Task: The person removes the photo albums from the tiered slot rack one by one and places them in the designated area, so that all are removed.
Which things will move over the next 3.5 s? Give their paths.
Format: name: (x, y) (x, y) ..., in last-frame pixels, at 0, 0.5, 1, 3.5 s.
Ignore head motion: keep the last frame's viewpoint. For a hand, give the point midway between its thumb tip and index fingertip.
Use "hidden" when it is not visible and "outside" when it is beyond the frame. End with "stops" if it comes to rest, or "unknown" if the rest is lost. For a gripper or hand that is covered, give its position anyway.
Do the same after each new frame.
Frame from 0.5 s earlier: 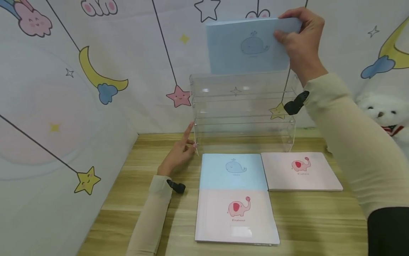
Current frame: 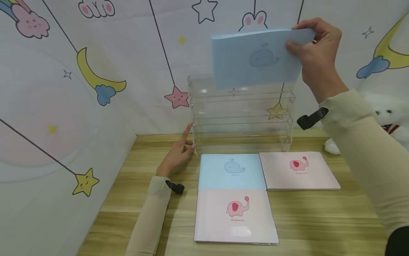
light blue whale photo album: (259, 58) (284, 77) (300, 108) hidden
right hand: (284, 38) (311, 57) (329, 90) unknown

